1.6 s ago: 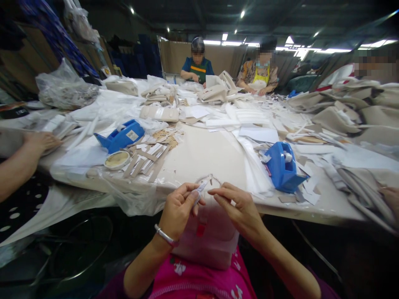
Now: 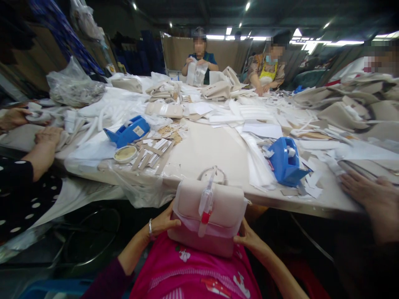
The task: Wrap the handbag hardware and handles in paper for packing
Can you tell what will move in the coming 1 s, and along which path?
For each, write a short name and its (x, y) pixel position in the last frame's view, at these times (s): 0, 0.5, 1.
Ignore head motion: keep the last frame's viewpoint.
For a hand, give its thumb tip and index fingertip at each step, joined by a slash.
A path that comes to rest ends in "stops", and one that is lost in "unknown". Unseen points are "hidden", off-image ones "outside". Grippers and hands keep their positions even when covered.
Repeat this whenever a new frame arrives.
left hand: (179, 222)/(182, 195) (185, 221)/(192, 204) (178, 236)/(187, 204)
right hand: (238, 238)/(233, 207) (238, 250)/(228, 212) (260, 209)/(255, 207)

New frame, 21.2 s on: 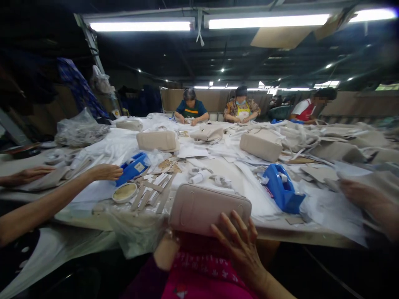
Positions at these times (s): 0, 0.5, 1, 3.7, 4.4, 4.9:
beige backpack handbag with metal clasp: (210, 208) (207, 202) (211, 188) (213, 189) (211, 185) (213, 186)
right hand: (228, 241)/(214, 231) (245, 196)/(242, 187) (235, 176)/(233, 176) (227, 166)/(226, 166) (227, 173)/(222, 165) (225, 169)/(220, 161)

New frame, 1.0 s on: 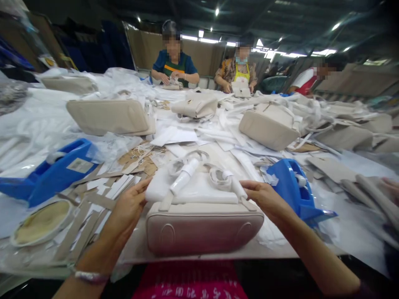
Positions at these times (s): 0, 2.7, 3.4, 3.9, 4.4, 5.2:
left hand: (156, 192)/(156, 179) (171, 194)/(175, 193) (179, 193)/(173, 164) (179, 185)/(169, 165) (176, 182)/(173, 178) (165, 195)/(170, 191)
right hand: (242, 190)/(236, 184) (227, 167)/(225, 167) (228, 184)/(219, 167) (226, 180)/(217, 162) (229, 184)/(229, 183) (233, 188)/(234, 191)

